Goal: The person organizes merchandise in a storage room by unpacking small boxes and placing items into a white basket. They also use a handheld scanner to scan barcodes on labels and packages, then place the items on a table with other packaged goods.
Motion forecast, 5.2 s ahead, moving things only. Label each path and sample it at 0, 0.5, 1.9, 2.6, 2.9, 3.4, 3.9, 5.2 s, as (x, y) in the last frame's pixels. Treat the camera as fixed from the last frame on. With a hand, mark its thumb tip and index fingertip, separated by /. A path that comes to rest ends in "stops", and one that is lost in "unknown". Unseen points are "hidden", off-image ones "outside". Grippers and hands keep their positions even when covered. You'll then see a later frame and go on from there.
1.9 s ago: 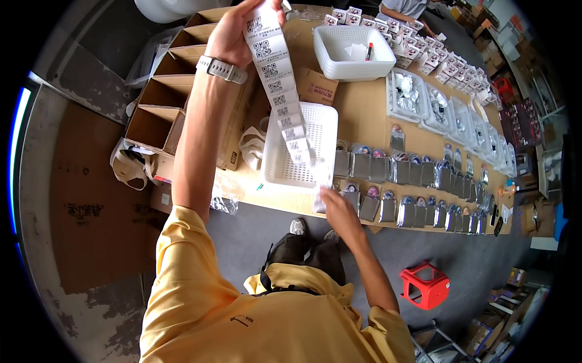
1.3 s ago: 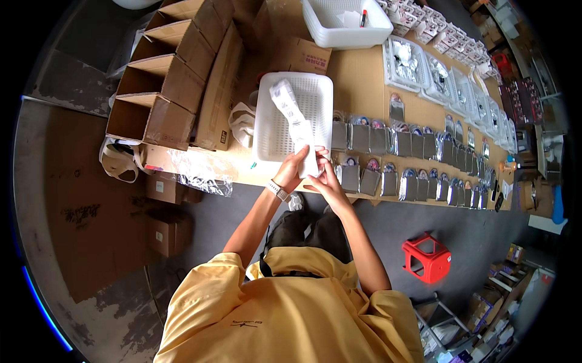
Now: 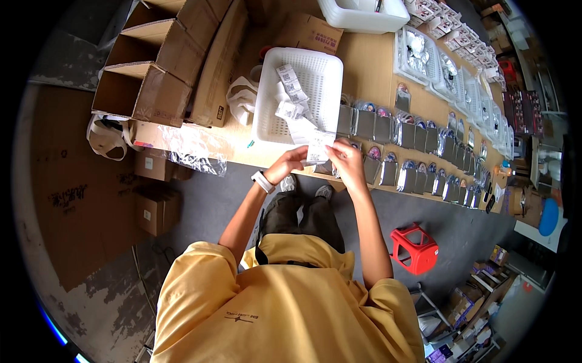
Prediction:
open cardboard carton of small boxes: hidden hidden (360, 186) (360, 186) (360, 186) (356, 160) (352, 195) (368, 200)
small pink illustrated box: hidden hidden hidden (355, 175) (355, 175) (355, 175) (355, 175) (354, 224)
left hand: (302, 170)/(318, 148) (308, 160)/(306, 160) (326, 211)/(325, 207) (364, 246)/(363, 243) (348, 236)/(347, 235) (360, 231)/(361, 228) (355, 231)/(356, 229) (359, 222)/(354, 221)
right hand: (324, 149)/(323, 147) (317, 138)/(329, 126) (375, 235)/(374, 233) (391, 238)/(389, 235) (381, 202)/(381, 200) (371, 172)/(368, 163) (363, 201)/(358, 198) (380, 184)/(384, 182)

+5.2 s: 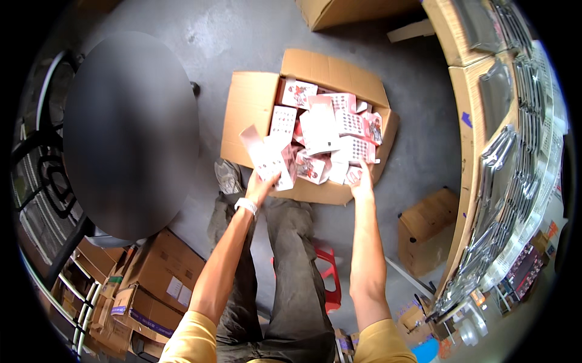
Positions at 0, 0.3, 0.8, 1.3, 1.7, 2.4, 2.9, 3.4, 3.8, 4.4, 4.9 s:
small pink illustrated box: (271, 163) (259, 176) (216, 266) hidden hidden hidden hidden hidden hidden hidden hidden
small pink illustrated box: (356, 150) (356, 151) (344, 259) hidden hidden hidden hidden hidden hidden hidden hidden
left hand: (280, 174)/(274, 166) (267, 187)/(257, 172) (242, 268)/(228, 237) unknown
right hand: (362, 156)/(363, 163) (356, 135)/(346, 142) (347, 273)/(359, 229) outside unknown

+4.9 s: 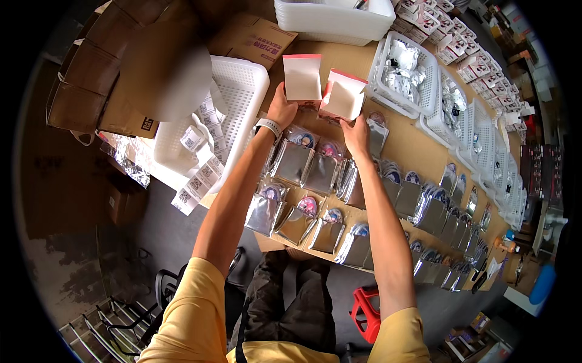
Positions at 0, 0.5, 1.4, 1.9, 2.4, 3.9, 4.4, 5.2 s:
small pink illustrated box: hidden hidden (310, 235) (286, 274) (272, 278) (448, 250) (417, 143) (419, 151)
small pink illustrated box: (298, 210) (298, 210) (298, 210) (298, 210) (301, 204) (448, 226) (434, 153) (443, 162)
left hand: (294, 104)/(285, 83) (262, 245)/(261, 229) (302, 276)/(302, 274) (298, 280)/(279, 265) (281, 281)/(264, 273) (409, 252)/(415, 221) (403, 160)/(391, 134) (302, 308)/(300, 299)
right hand: (341, 120)/(355, 106) (326, 253)/(327, 235) (320, 235)/(319, 232) (297, 271)/(295, 270) (299, 214)/(313, 202) (426, 247)/(438, 230) (427, 176)/(446, 158) (354, 297)/(352, 289)

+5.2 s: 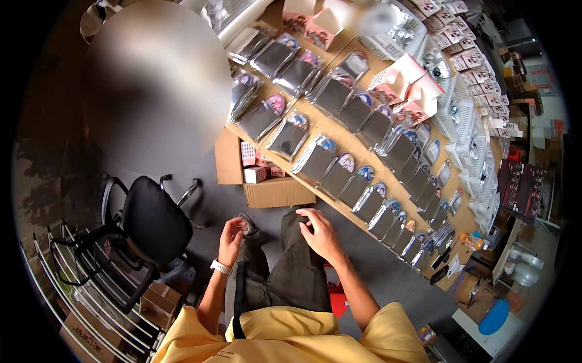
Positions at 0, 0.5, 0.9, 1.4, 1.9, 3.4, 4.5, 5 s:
small pink illustrated box: hidden (270, 155) (270, 155) (270, 160) (241, 221) (226, 255) (393, 277) (474, 247)
small pink illustrated box: hidden (288, 144) (288, 144) (288, 144) (288, 144) (250, 234) (425, 294) (478, 259)
left hand: (243, 231)/(243, 219) (232, 246)/(232, 238) (248, 241)/(248, 234) (247, 235)/(248, 230) (245, 233)/(229, 222) (233, 276)/(216, 248) (355, 291)/(376, 253) (455, 250)/(474, 232)
right hand: (304, 224)/(303, 211) (294, 220)/(295, 214) (281, 174)/(282, 159) (275, 170)/(282, 152) (252, 225)/(249, 216) (277, 263)/(272, 230) (403, 310)/(413, 272) (456, 264)/(465, 252)

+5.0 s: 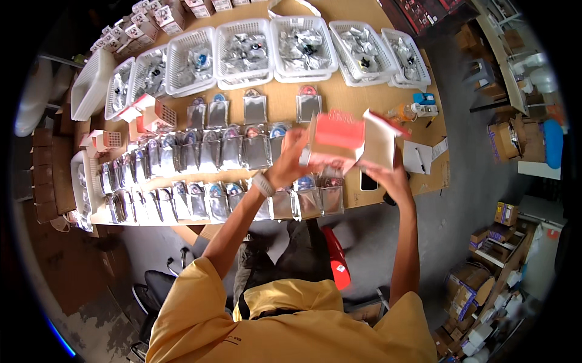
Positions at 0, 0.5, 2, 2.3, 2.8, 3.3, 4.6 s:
small pink illustrated box: (334, 145) (354, 107) (360, 110) stops
small pink illustrated box: (378, 147) (381, 116) (382, 122) stops
left hand: (319, 169)/(318, 127) (345, 119)/(344, 95) (216, 269)/(220, 263) (204, 280)/(208, 276) (205, 278)/(210, 275) (175, 285)/(176, 280) (148, 317)/(147, 313)
right hand: (368, 174)/(377, 146) (378, 134)/(387, 120) (289, 253)/(287, 251) (275, 267)/(273, 265) (270, 259)/(271, 259) (234, 248)/(235, 247) (181, 279)/(182, 279)

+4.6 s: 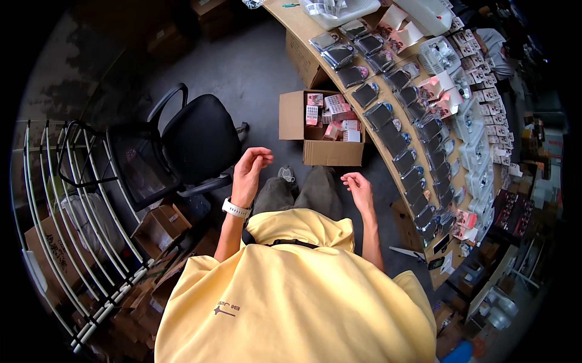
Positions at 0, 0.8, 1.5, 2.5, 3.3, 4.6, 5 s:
strip of QR code labels: (329, 7) (329, 7) (329, 7) (332, 11) (335, 2) outside outside
left hand: (262, 156)/(269, 151) (337, 127)/(342, 128) (328, 37)/(331, 35) (318, 37)/(323, 35) (329, 7)/(338, 10) (338, 1)/(348, 3) (337, 2)/(348, 1)
right hand: (349, 178)/(345, 176) (375, 182)/(371, 181) (380, 174)/(375, 173) (319, 48)/(323, 46) (311, 42)/(313, 43) (329, 28)/(328, 31) (327, 30)/(326, 33)

